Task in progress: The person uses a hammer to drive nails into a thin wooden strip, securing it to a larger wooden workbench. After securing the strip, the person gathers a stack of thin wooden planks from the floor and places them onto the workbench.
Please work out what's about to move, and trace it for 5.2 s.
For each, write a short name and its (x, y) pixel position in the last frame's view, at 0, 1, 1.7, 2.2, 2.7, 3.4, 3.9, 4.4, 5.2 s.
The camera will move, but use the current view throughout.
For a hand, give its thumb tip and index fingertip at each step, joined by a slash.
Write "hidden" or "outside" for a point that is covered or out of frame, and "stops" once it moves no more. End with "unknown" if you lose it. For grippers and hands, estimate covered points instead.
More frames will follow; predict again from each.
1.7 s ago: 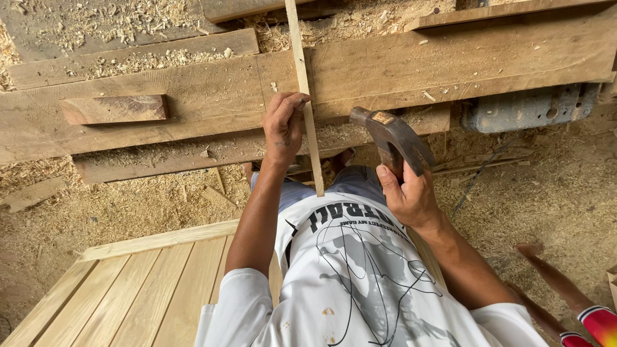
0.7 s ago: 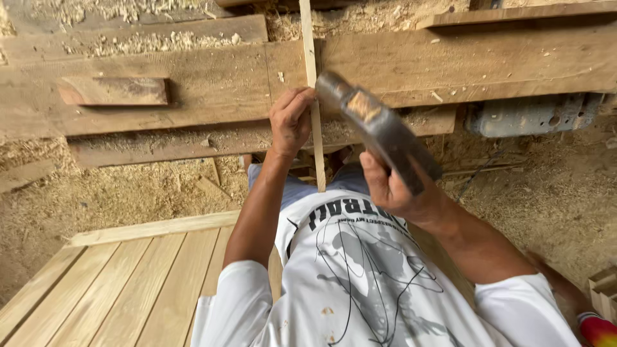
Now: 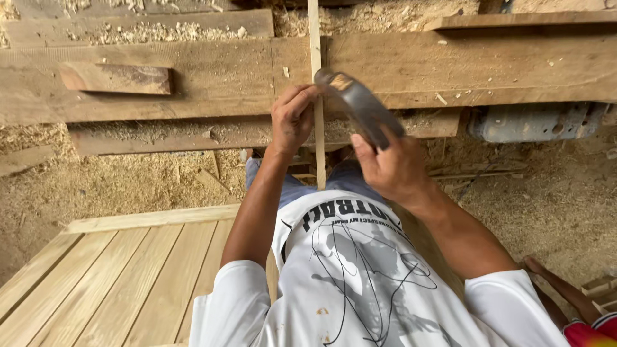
claw hammer with wooden handle: (364, 116) (437, 135) (417, 123) (415, 127) (365, 120) (370, 124) (421, 150) (408, 163) (363, 111)
left hand: (311, 101)/(317, 88) (316, 118)/(321, 126) (315, 118)/(322, 124) (317, 113)/(322, 123) stops
right hand: (358, 139)/(358, 127) (419, 146)/(421, 136) (401, 135)/(403, 124) (402, 148)/(404, 136) (362, 142)/(365, 118) (367, 153)/(369, 136) (373, 151)/(375, 139) (372, 154)/(369, 141) (364, 140)/(368, 125)

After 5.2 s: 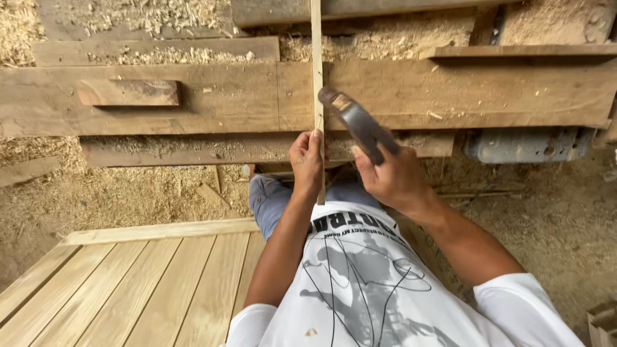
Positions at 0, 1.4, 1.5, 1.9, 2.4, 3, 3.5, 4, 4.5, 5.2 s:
claw hammer with wooden handle: (362, 130) (280, 117) (238, 87) (170, 20) (184, 42) (184, 42) hidden hidden hidden hidden
short pale wooden beam: hidden hidden hidden hidden hidden hidden outside outside outside (580, 323)
left hand: (318, 128)/(324, 138) (237, 172)/(250, 176) (210, 175)/(222, 180) (180, 193)/(184, 198) (284, 214)/(283, 215) (396, 229)/(386, 227) (552, 188)/(525, 185) outside/(615, 157) (561, 266)/(548, 243) (616, 232)/(596, 227)
right hand: (363, 157)/(367, 144) (277, 151)/(284, 120) (231, 113)/(233, 84) (166, 46)/(171, 52) (445, 233)/(443, 228) (421, 281)/(414, 283) (461, 281)/(454, 279) (538, 238)/(532, 235) outside/(609, 210) (563, 305)/(538, 302)

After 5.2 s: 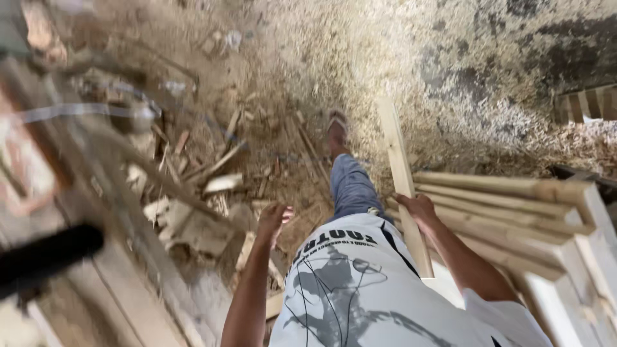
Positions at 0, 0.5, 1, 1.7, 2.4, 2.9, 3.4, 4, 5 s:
short pale wooden beam: (405, 188) (426, 14) outside outside outside hidden hidden hidden hidden
left hand: (286, 200)/(291, 202) (277, 55)/(280, 68) outside outside unknown
right hand: (391, 192)/(401, 196) (414, 34)/(427, 59) outside outside outside outside unknown

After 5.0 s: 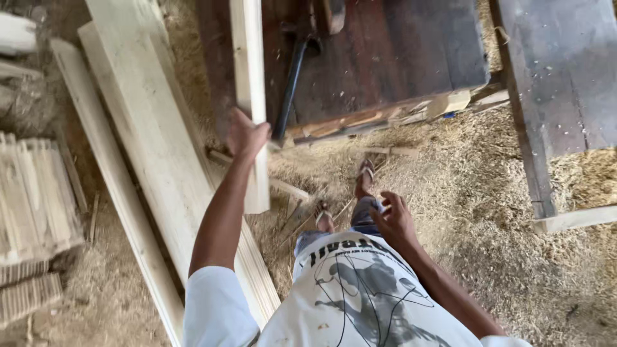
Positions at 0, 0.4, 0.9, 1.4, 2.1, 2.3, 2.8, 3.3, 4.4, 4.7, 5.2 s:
short pale wooden beam: (251, 96) (242, 51) (245, 30) stops
left hand: (265, 130)/(244, 117) (257, 81)/(235, 66) outside outside outside outside outside outside outside outside outside
right hand: (372, 213)/(382, 196) (419, 134)/(430, 121) outside outside outside outside outside outside outside outside outside

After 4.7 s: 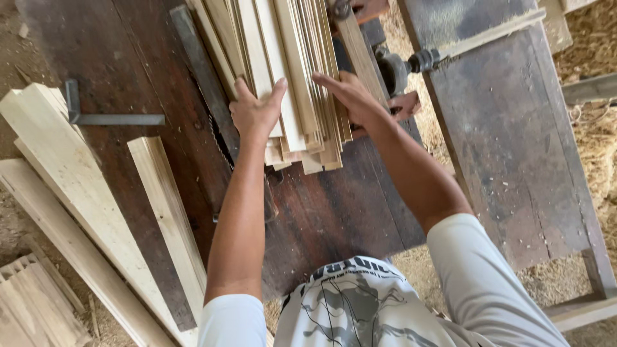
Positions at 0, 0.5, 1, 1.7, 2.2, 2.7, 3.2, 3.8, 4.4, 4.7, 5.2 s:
bundle of thin wooden planks: (284, 72) (280, 69) (289, 82) (289, 74) (285, 72) (292, 79) (418, 121) outside outside outside outside
left hand: (285, 74)/(236, 72) (276, 79)/(242, 73) (289, 88)/(241, 82) (269, 80)/(239, 103) (260, 96)/(260, 98) (279, 106)/(271, 96) (374, 211)/(327, 143) outside/(505, 282) outside outside outside
right hand: (317, 75)/(337, 75) (340, 65)/(328, 76) (360, 61)/(334, 87) (351, 53)/(347, 69) (336, 87)/(327, 93) (343, 108)/(336, 112) (490, 193)/(466, 171) outside/(601, 328) outside outside outside

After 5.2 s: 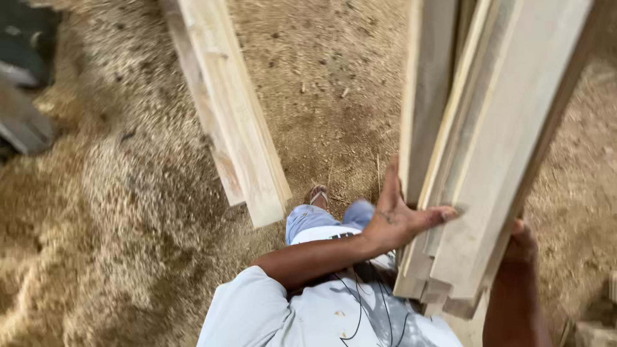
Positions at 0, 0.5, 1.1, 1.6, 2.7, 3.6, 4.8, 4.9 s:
bundle of thin wooden planks: (487, 140) outside outside outside outside outside outside outside
left hand: (448, 213)/(396, 164) outside outside outside outside outside outside outside
right hand: (514, 222)/(484, 202) outside outside outside outside outside outside outside

